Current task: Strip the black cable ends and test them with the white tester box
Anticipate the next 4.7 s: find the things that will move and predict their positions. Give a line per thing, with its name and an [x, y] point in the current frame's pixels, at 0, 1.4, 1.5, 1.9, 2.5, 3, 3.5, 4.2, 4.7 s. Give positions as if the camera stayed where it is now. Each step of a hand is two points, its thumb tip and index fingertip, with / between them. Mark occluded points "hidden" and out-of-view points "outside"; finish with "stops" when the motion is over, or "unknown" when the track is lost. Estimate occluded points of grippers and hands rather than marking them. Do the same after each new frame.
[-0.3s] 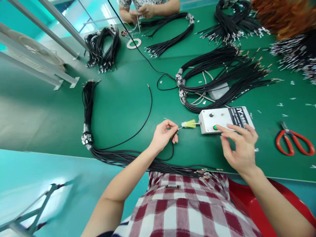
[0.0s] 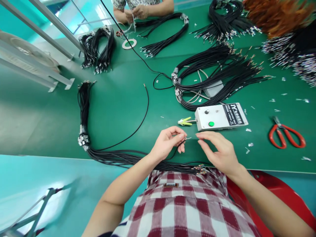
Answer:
single black cable: [176, 151] [179, 147] [179, 147] [182, 148] [183, 148] [182, 146] stops
left hand: [188, 134]/[185, 136] [187, 139]/[187, 145] [187, 139]/[187, 145] [190, 142]/[188, 148] [189, 144]/[185, 148] [188, 145]/[185, 148] stops
right hand: [201, 142]/[197, 138] [194, 137]/[194, 139] [195, 136]/[193, 138] [192, 139]/[192, 141] [196, 138]/[194, 139] [198, 140]/[195, 136] [187, 140]/[187, 138] [194, 137]/[193, 134] [190, 139]/[189, 139]

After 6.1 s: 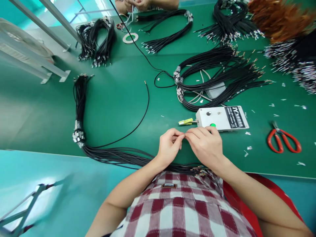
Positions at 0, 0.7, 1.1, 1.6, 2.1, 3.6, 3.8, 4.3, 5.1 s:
single black cable: [179, 140] [169, 145] [170, 144] [170, 144] [170, 144] [177, 161] hidden hidden hidden
single black cable: [141, 122] [141, 122] [141, 122] [141, 122] [141, 122] [129, 128] [180, 120] [187, 147] [183, 141]
left hand: [186, 135]/[183, 137] [179, 121]/[175, 125] [179, 120]/[176, 124] [179, 120]/[177, 123] [179, 120]/[177, 123] [158, 104]/[157, 105] [190, 122]/[189, 121] [195, 145]/[191, 146] [190, 135]/[187, 140]
right hand: [188, 135]/[186, 136] [192, 120]/[190, 123] [192, 120]/[191, 124] [192, 120]/[190, 123] [195, 123]/[194, 119] [190, 164]/[187, 166] [201, 143]/[197, 138] [203, 141]/[196, 136] [196, 144]/[189, 135]

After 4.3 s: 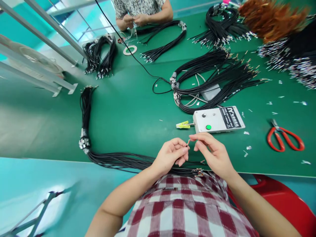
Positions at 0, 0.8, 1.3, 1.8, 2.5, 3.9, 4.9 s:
single black cable: [183, 149] [179, 143] [180, 143] [180, 144] [181, 145] [182, 148] [179, 145]
left hand: [189, 146]/[187, 148] [184, 137]/[183, 142] [185, 138]/[184, 142] [185, 139]/[184, 143] [187, 142]/[184, 146] [188, 137]/[187, 140] [187, 141]/[183, 146]
right hand: [197, 142]/[190, 138] [192, 146]/[184, 137] [189, 140]/[187, 131] [191, 141]/[189, 134] [190, 141]/[189, 137] [191, 139]/[192, 142] [275, 142]/[282, 139]

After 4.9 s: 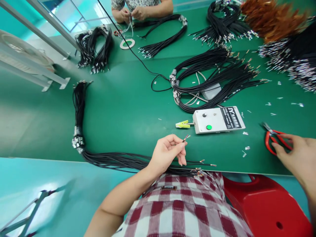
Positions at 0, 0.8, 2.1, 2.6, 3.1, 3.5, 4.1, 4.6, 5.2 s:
red-handled scissors: [276, 139] [238, 159] [195, 149] [195, 148] [271, 134] [276, 136] stops
single black cable: [179, 145] [171, 155] [170, 157] [171, 157] [174, 146] [177, 145] stops
left hand: [188, 142]/[184, 147] [178, 143]/[177, 147] [177, 147]/[178, 148] [177, 143]/[177, 145] [181, 138]/[184, 142] [181, 141]/[182, 147] [186, 141]/[187, 135] [182, 137]/[180, 138] [177, 139]/[179, 144]
right hand: [272, 143]/[280, 140] [229, 163]/[230, 158] [197, 148]/[208, 151] [198, 145]/[207, 151] [260, 136]/[261, 132] [183, 141]/[183, 142] [184, 140]/[183, 143] [183, 140]/[183, 145] [181, 140]/[184, 141]

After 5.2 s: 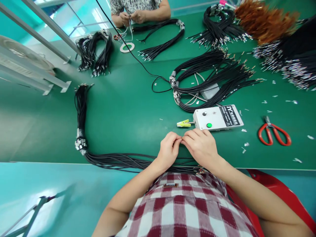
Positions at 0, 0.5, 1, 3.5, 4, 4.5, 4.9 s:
long taped bundle of black cables: [86, 154] [86, 154] [86, 154] hidden [106, 129] [105, 152] [105, 143]
single black cable: [179, 142] [163, 153] [165, 151] hidden hidden hidden hidden
left hand: [180, 138]/[181, 142] [175, 126]/[170, 129] [177, 122]/[174, 125] unknown
right hand: [183, 139]/[186, 140] [187, 124]/[186, 122] [186, 122]/[188, 124] [235, 88]/[178, 105] unknown

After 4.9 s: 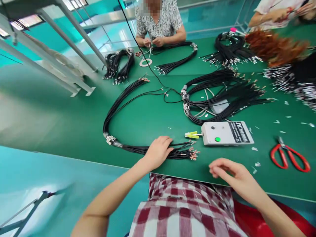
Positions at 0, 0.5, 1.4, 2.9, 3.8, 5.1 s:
single black cable: hidden [183, 152] [187, 143] [185, 146] [181, 135] [171, 131]
left hand: [170, 148]/[172, 143] [180, 154]/[179, 157] [190, 144]/[191, 148] [187, 144]/[187, 146] [183, 134]/[182, 136] [176, 130]/[173, 126]
right hand: [212, 168]/[209, 171] [206, 150]/[197, 144] [197, 144]/[196, 140] [191, 147]/[190, 147] [196, 132]/[196, 136] [194, 175]/[189, 167]

